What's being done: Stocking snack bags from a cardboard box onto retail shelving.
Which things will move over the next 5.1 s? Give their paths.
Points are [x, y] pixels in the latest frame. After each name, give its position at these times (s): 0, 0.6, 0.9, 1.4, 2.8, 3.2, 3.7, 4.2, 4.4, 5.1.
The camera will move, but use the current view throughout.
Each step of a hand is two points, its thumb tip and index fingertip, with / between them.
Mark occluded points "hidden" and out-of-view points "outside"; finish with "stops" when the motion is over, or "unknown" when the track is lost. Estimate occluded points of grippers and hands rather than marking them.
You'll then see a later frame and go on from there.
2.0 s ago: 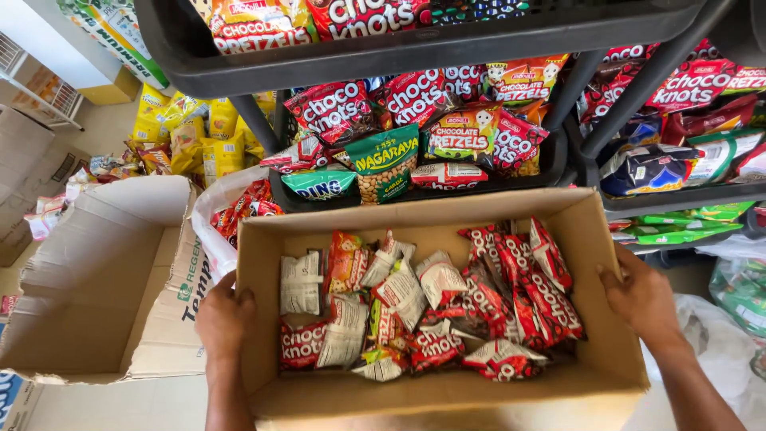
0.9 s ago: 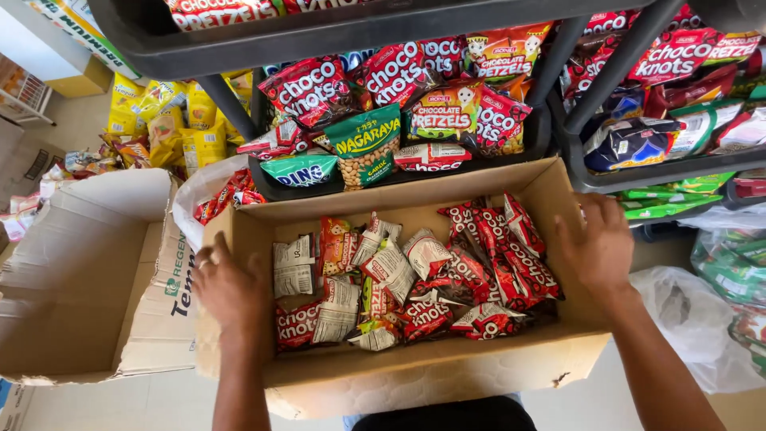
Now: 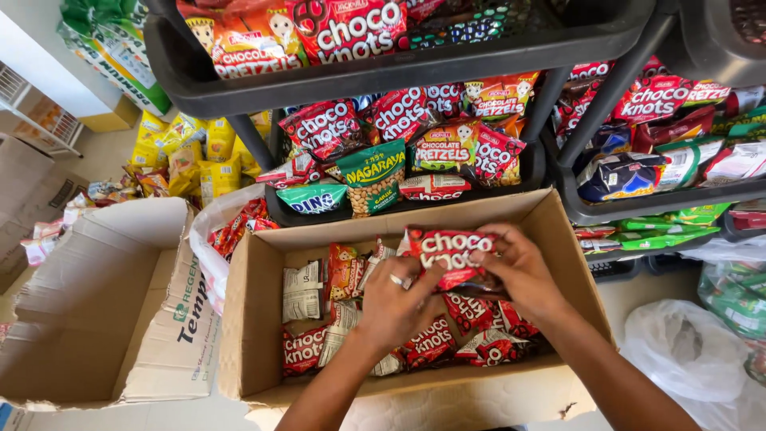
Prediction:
red Choco Knots bag: [455, 257] [483, 240] [556, 80] outside outside outside outside outside outside hidden
left hand: [433, 293]/[434, 260] [444, 233]/[449, 213] [472, 59]/[478, 56] outside outside outside outside outside outside [447, 253]/[443, 245]
right hand: [482, 254]/[479, 228] [501, 233]/[496, 208] [570, 90]/[581, 36] outside outside [469, 3]/outside [462, 14]/outside [458, 8]/outside outside [474, 227]/[487, 203]

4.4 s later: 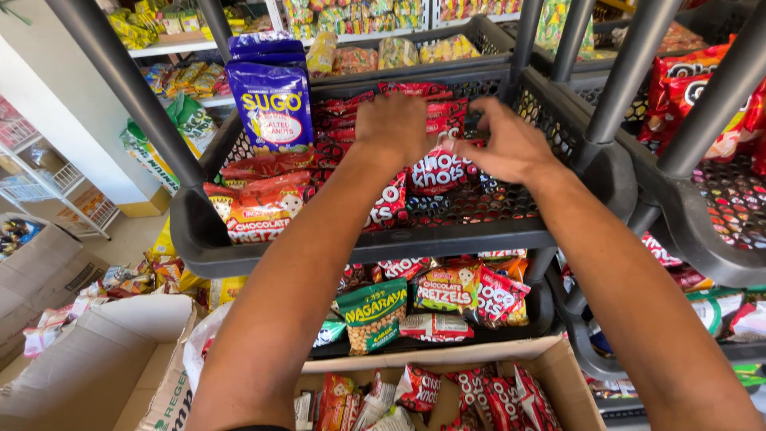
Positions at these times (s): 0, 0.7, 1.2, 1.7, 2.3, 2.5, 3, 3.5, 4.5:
left hand: [434, 150]/[413, 124] [442, 425]/[438, 414] outside outside [392, 426]/[399, 426] [388, 425]/[396, 425] [392, 416]/outside outside outside
right hand: [448, 157]/[478, 111] [472, 394]/[485, 366] outside outside outside outside outside [473, 430]/[468, 420] [494, 409]/[487, 401]

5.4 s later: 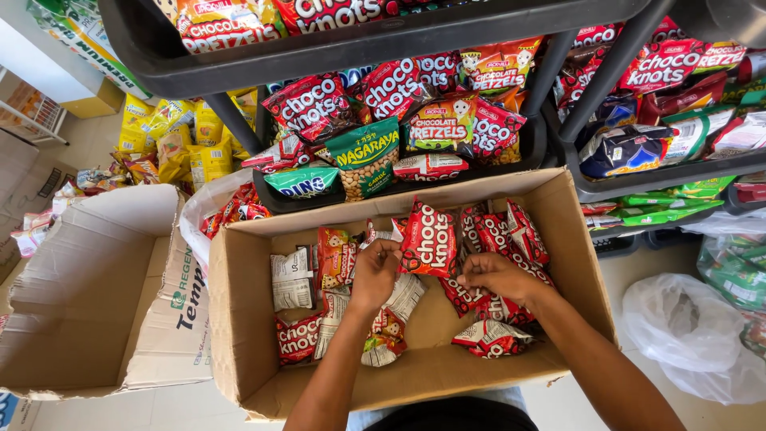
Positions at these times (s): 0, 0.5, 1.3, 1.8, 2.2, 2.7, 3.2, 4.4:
red Choco Knots bag: [430, 241] [442, 234] outside outside outside outside outside outside
left hand: [399, 252]/[401, 251] [405, 229]/[412, 220] outside outside outside outside outside [453, 151]/[449, 142]
right hand: [460, 280]/[465, 282] [487, 262]/[483, 256] outside outside outside outside outside outside

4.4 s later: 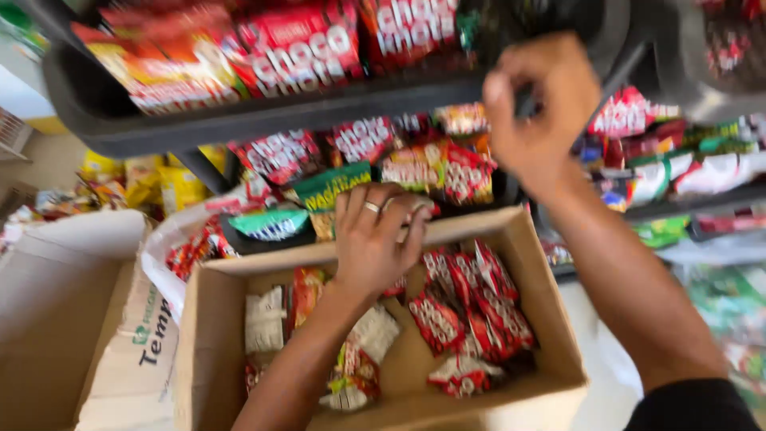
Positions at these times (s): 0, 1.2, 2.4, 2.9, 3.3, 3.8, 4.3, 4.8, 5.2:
red Choco Knots bag: [437, 322] [435, 343] outside outside outside outside outside outside [453, 429]
left hand: [421, 211]/[416, 203] [415, 333]/[417, 303] outside outside outside outside outside outside outside
right hand: [488, 74]/[507, 66] [438, 308]/[432, 289] outside/[488, 410] outside outside outside/[508, 423] outside/[500, 423] outside/[488, 423] outside/[476, 425]

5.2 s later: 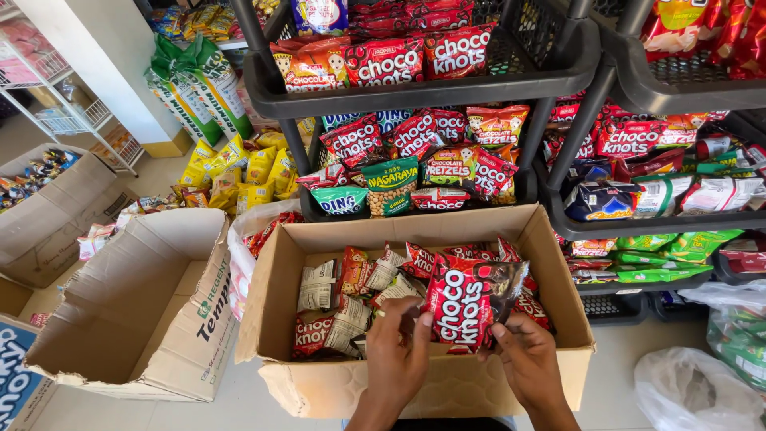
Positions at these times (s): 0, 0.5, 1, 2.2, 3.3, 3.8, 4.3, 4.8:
red Choco Knots bag: [469, 302] [458, 277] [491, 142] [464, 44] [452, 51] hidden hidden hidden
red Choco Knots bag: [419, 260] [419, 260] [419, 260] [419, 260] [419, 260] [412, 265] [408, 272] [412, 283]
left hand: [420, 313]/[417, 305] [408, 267]/[411, 264] [436, 108]/[449, 100] [431, 22]/[434, 14] [407, 145]/[405, 133] [403, 276]/[395, 262] [393, 279]/[394, 268] [391, 285]/[390, 282]
right hand: [496, 329]/[488, 325] [504, 298]/[509, 263] [528, 152]/[524, 130] [484, 47]/[503, 36] [485, 72]/[499, 54] [421, 270]/[430, 258] [429, 278]/[438, 263] [432, 285]/[431, 277]

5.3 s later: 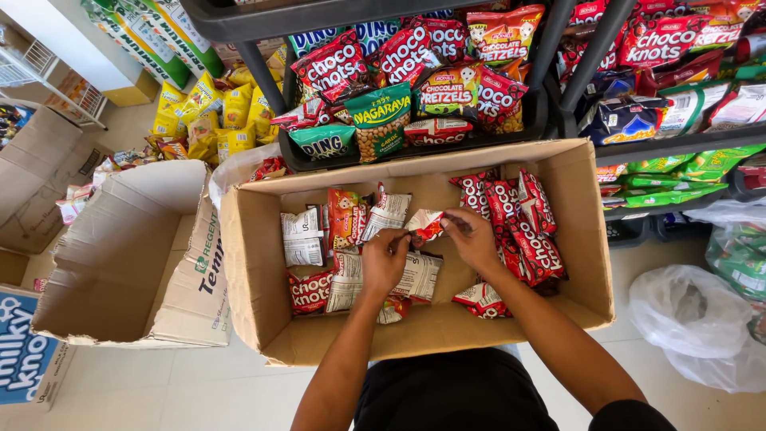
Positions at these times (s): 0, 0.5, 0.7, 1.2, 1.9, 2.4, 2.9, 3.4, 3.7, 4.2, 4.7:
red Choco Knots bag: [424, 225] [427, 226] [431, 223] [413, 222] [411, 218] [425, 208] [430, 204] [435, 205] [423, 210] [424, 214] [440, 221]
left hand: [405, 237]/[403, 232] [406, 239]/[405, 233] [406, 238]/[403, 233] [384, 227]/[384, 226] [375, 224]/[376, 226] [420, 243]/[413, 238] [420, 248]/[415, 244] [415, 246]/[413, 248] [407, 241]/[409, 247] [404, 236]/[402, 252] [425, 248]/[412, 253]
right hand: [443, 222]/[445, 213] [451, 217]/[449, 212] [456, 213]/[454, 209] [446, 224]/[445, 215] [445, 227]/[442, 225] [458, 216]/[453, 213] [461, 214]/[454, 214] [460, 215]/[453, 215] [452, 226]/[447, 227] [452, 231]/[447, 233] [459, 224]/[452, 221]

